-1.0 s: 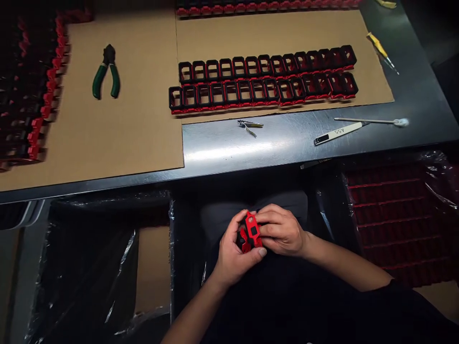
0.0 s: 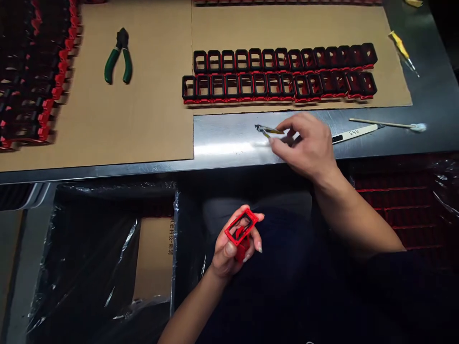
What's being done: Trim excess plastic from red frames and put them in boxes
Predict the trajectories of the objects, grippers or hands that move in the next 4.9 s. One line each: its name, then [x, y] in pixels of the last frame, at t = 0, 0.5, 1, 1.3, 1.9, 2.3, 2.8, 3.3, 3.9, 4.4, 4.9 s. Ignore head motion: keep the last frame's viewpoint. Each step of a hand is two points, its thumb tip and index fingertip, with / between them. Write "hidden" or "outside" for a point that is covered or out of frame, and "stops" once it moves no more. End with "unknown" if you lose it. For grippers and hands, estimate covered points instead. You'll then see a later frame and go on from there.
red and black plastic frame: [241, 226] [249, 221] [260, 221] [261, 221] [265, 230] [268, 231] [266, 231] [264, 231] [262, 231] [250, 230] [237, 231]
red and black plastic frame: [242, 247] [245, 242] [249, 231] [250, 233] [250, 237] [253, 237] [251, 237] [250, 237] [246, 238] [237, 236] [230, 245]
metal nail clipper: [268, 132] [274, 256] [276, 234] [278, 220] [287, 227] [285, 237] [284, 237] [282, 238] [280, 240] [268, 229] [257, 138]
left hand: [233, 245]/[249, 206] [232, 215]/[263, 221] [264, 233]/[260, 218] [271, 238]/[254, 203] [276, 252]/[260, 209] [278, 257]/[263, 210] [277, 257]/[261, 210] [274, 257]/[260, 210] [272, 260]/[258, 210] [264, 252]/[247, 208] [246, 258]/[234, 210]
right hand: [271, 143]/[274, 137] [285, 266]/[275, 252] [284, 238]/[274, 234] [285, 222]/[274, 227] [297, 233]/[290, 220] [286, 247]/[282, 243] [284, 248]/[283, 248] [283, 250]/[279, 249] [280, 252]/[275, 250] [275, 242]/[270, 242] [259, 147]/[264, 138]

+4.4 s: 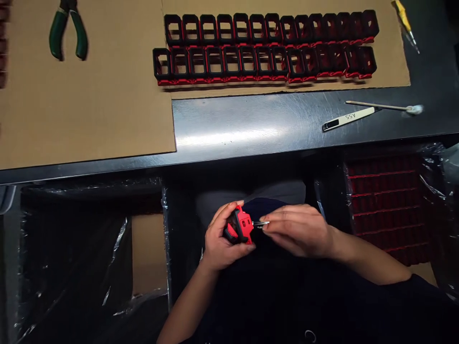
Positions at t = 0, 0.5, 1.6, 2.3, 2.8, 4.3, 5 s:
red and black plastic frame: [242, 226] [229, 227] [247, 225] [246, 222] [247, 220] [247, 220] [300, 207]
red and black plastic frame: [229, 232] [222, 242] [236, 233] [235, 231] [235, 229] [236, 225] [264, 210]
metal nail clipper: [262, 225] [247, 124] [245, 108] stops
left hand: [258, 246]/[239, 203] [239, 256]/[225, 205] [262, 250]/[238, 206] [260, 243]/[237, 202] [262, 243]/[239, 202] [261, 243]/[235, 198] [273, 217]/[270, 184]
right hand: [269, 237]/[264, 237] [250, 135]/[254, 124] [259, 230]/[261, 226] [256, 225]/[260, 223] [258, 224]/[260, 222] [259, 225]/[253, 216] [310, 206]/[299, 197]

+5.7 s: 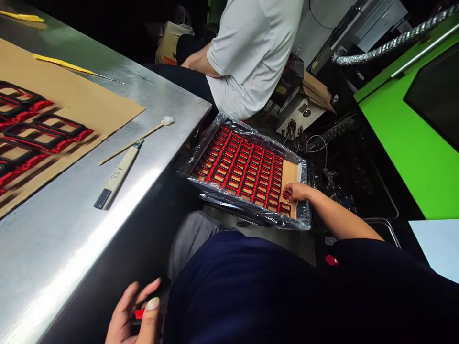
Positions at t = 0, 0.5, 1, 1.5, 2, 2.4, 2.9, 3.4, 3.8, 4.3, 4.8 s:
red and black plastic frame: [162, 321] [159, 313] outside outside outside outside outside outside outside outside outside
right hand: [285, 198]/[285, 195] [252, 211]/[247, 209] outside outside outside outside outside outside outside outside outside

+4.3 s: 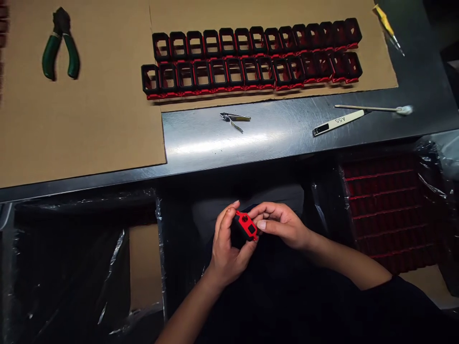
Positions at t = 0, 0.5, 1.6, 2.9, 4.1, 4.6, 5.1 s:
metal nail clipper: [235, 118] [235, 118] [235, 118] [235, 118] [234, 116] [244, 133] [267, 238]
left hand: [253, 234]/[233, 207] [259, 245]/[233, 211] [245, 241]/[242, 209] [249, 238]/[236, 205] [249, 240]/[235, 211] [248, 247]/[228, 213] [256, 247]/[242, 210]
right hand: [256, 225]/[248, 218] [259, 219]/[250, 220] [251, 238]/[249, 234] [253, 238]/[244, 218] [238, 127]/[246, 110] [249, 142]/[252, 132] [265, 250]/[265, 249]

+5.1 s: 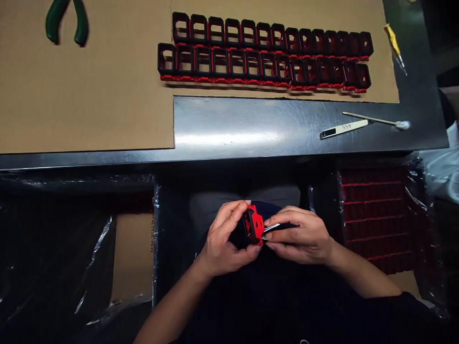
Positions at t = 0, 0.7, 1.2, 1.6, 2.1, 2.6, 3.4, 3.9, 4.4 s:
red and black plastic frame: [252, 226] [247, 224] [245, 225] [242, 223] [226, 231] [242, 234] [248, 238] [250, 241] [251, 244]
metal nail clipper: [271, 231] [266, 230] [263, 232] [258, 230] [255, 115] [254, 109] stops
left hand: [257, 240]/[250, 202] [257, 240]/[246, 201] [257, 253]/[244, 202] [255, 244]/[238, 201] [240, 252]/[214, 214] [252, 244]/[233, 224] [258, 251]/[243, 227] [258, 248]/[250, 234] [258, 252]/[249, 235]
right hand: [268, 243]/[268, 242] [266, 243]/[262, 239] [266, 242]/[258, 242] [263, 236]/[257, 238] [255, 123]/[258, 117] [248, 231]/[238, 225] [256, 235]/[244, 236] [255, 236]/[250, 241] [257, 240]/[248, 245]

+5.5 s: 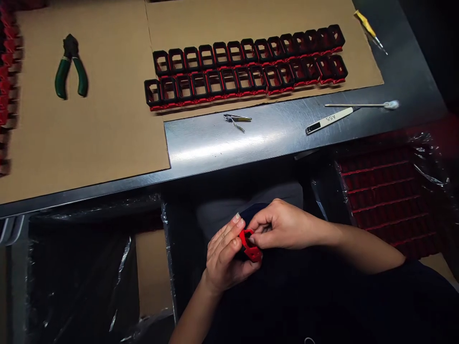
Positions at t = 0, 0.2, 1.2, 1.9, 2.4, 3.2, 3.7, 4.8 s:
red and black plastic frame: [249, 246] [248, 244] [243, 234] [242, 229] [240, 229] [241, 229] [240, 226] hidden
left hand: [258, 250]/[242, 239] [259, 250]/[239, 236] [256, 254]/[232, 217] [256, 247]/[229, 217] [236, 247]/[231, 216] [239, 245]/[230, 216] [239, 240]/[230, 212] unknown
right hand: [252, 242]/[246, 246] [250, 237]/[245, 242] [257, 226]/[246, 230] [251, 243]/[242, 227] [249, 245]/[248, 235] [252, 240]/[244, 231] [249, 236]/[240, 231] [240, 209]/[243, 208]

